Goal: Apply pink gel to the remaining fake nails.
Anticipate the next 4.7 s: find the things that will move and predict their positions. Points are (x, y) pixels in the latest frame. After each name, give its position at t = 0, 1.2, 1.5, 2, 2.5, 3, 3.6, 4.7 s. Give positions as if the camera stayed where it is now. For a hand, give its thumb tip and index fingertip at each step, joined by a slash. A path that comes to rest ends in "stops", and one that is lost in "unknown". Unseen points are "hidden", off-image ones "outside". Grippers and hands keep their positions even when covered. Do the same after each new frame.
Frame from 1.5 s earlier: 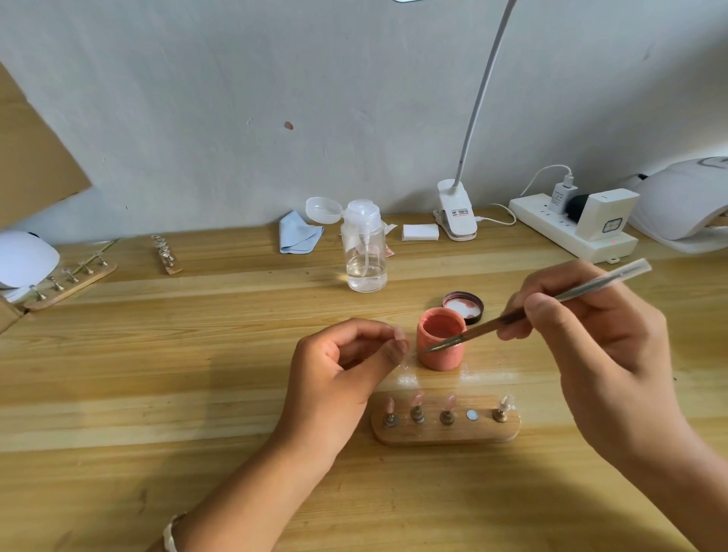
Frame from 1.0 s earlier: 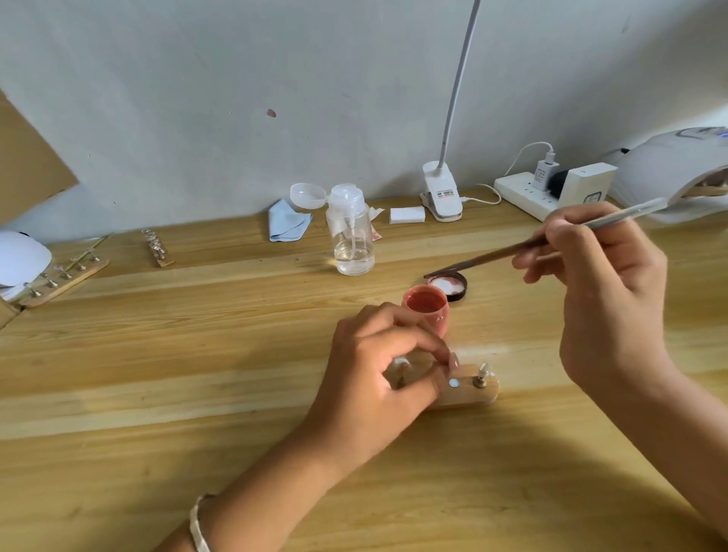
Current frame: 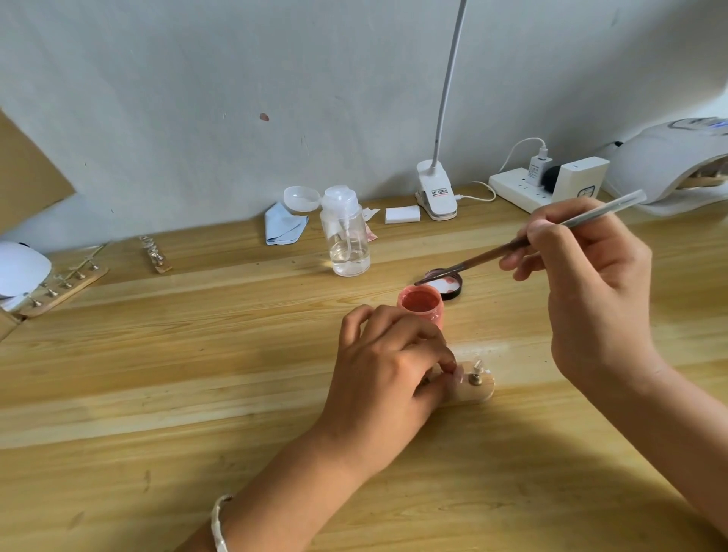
nail brush with clear handle: (531, 238) (577, 214) (571, 218) (556, 225) (525, 230) (481, 256) (462, 278) (495, 247)
fake nail on metal peg: (475, 374) (475, 374) (480, 368) (485, 379) (410, 303) (381, 295) (382, 297) (392, 298)
left hand: (468, 374)/(453, 371) (475, 391)/(468, 362) (473, 381)/(468, 366) (478, 378)/(465, 366) (419, 311)/(417, 304) (386, 302)/(388, 294) (384, 303)/(387, 295) (397, 305)/(395, 296)
right hand: (537, 225)/(529, 229) (589, 198)/(588, 200) (580, 202)/(581, 203) (563, 212)/(563, 213) (525, 217)/(519, 215) (476, 247)/(469, 256) (453, 279)/(446, 287) (509, 238)/(493, 239)

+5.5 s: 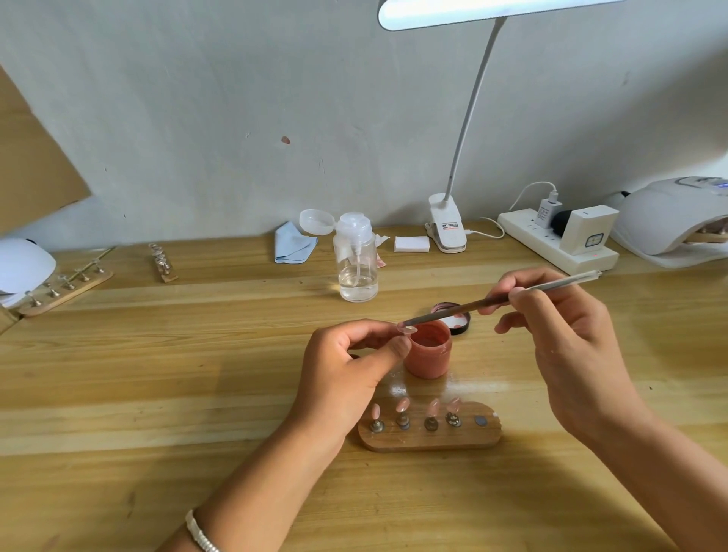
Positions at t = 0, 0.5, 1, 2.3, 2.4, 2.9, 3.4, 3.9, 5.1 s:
nail brush with clear handle: (502, 299) (503, 297) (506, 298) (521, 299) (517, 299) (513, 297) (507, 300) (506, 301) (531, 296)
right hand: (512, 291)/(495, 292) (517, 287)/(499, 290) (521, 290)/(503, 290) (531, 288)/(520, 291) (528, 288)/(514, 292) (526, 288)/(508, 291) (522, 291)/(504, 292) (515, 292)/(501, 294) (538, 285)/(527, 287)

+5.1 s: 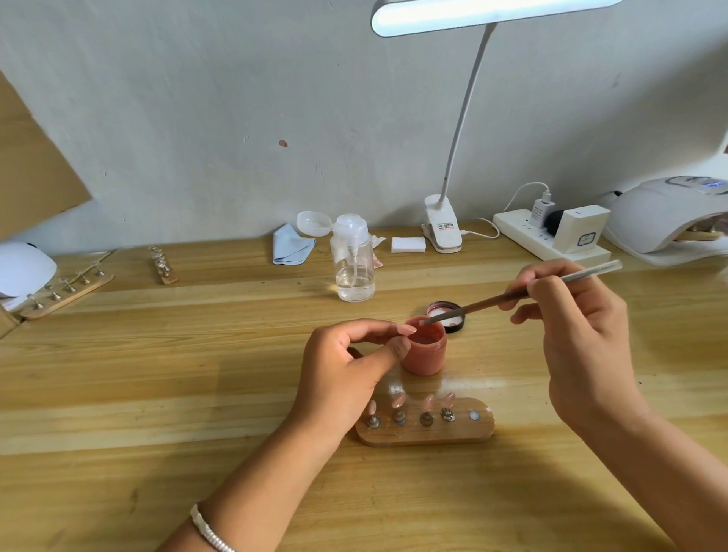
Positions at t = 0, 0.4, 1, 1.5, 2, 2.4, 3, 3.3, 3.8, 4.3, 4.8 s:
nail brush with clear handle: (520, 294) (521, 294) (511, 294) (504, 297) (497, 296) (503, 292) (502, 297) (501, 296) (499, 299) (519, 294) (513, 293)
right hand: (527, 283)/(515, 285) (530, 283)/(518, 287) (525, 288)/(507, 289) (516, 288)/(498, 291) (510, 286)/(491, 290) (514, 285)/(501, 288) (511, 286)/(497, 290) (511, 287)/(496, 293) (512, 291)/(491, 294) (533, 286)/(513, 288) (526, 280)/(509, 290)

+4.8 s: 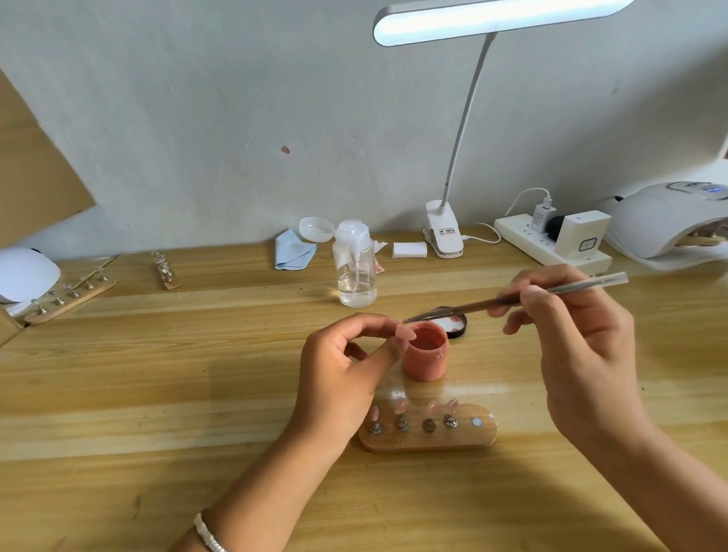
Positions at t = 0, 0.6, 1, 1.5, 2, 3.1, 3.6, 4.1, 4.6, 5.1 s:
nail brush with clear handle: (515, 299) (509, 303) (513, 301) (514, 303) (509, 304) (512, 307) (508, 311) (508, 310) (515, 307) (529, 307)
right hand: (528, 287)/(511, 297) (519, 292)/(502, 302) (524, 291)/(505, 300) (521, 292)/(503, 303) (516, 294)/(498, 303) (522, 301)/(506, 309) (513, 300)/(495, 307) (515, 298)/(497, 307) (520, 298)/(501, 305) (537, 297)/(515, 304)

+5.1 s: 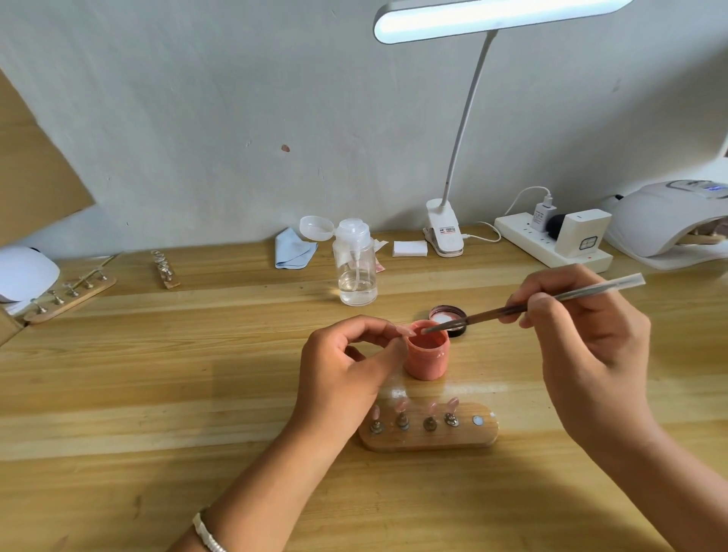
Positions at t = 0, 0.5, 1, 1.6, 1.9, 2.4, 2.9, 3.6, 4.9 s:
nail brush with clear handle: (530, 305) (531, 305) (545, 293) (527, 305) (521, 306) (524, 313) (519, 309) (526, 317) (515, 313)
right hand: (538, 296)/(516, 303) (536, 297)/(519, 304) (549, 284)/(530, 282) (531, 291)/(511, 294) (525, 294)/(503, 299) (526, 299)/(505, 308) (521, 298)/(498, 305) (530, 302)/(506, 316) (517, 302)/(495, 316)

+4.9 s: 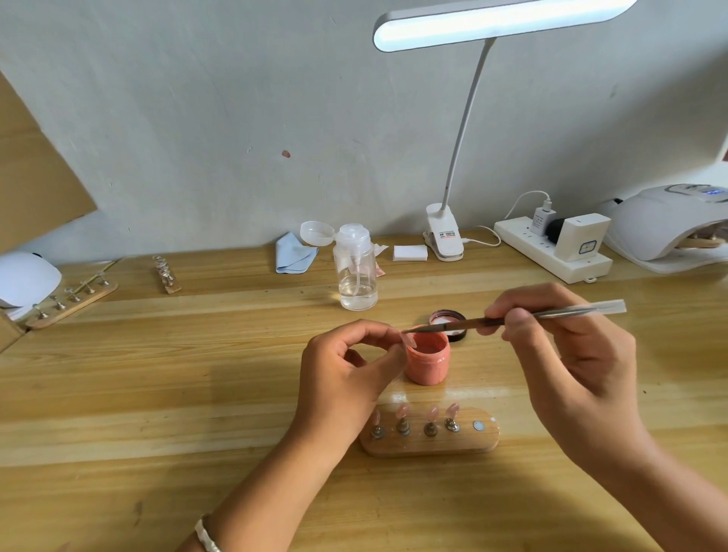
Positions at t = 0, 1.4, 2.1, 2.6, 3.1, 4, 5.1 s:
nail brush with clear handle: (514, 319) (516, 312) (533, 319) (579, 283) (587, 277) (579, 280) (526, 306)
fake nail on metal peg: (452, 419) (452, 419) (452, 419) hidden hidden (456, 415) (416, 344)
fake nail on metal peg: (406, 340) (406, 336) (405, 338) (494, 397) (501, 420) (479, 417) (479, 417)
left hand: (407, 346)/(409, 336) (409, 338)/(411, 331) (408, 336)/(412, 331) (498, 400)/(493, 400) (517, 420)/(497, 421) (481, 430)/(453, 405) (421, 356)/(424, 347)
right hand: (516, 308)/(494, 321) (518, 299)/(498, 309) (534, 302)/(511, 318) (590, 270)/(571, 276) (595, 264)/(577, 269) (588, 268)/(569, 273) (535, 292)/(512, 299)

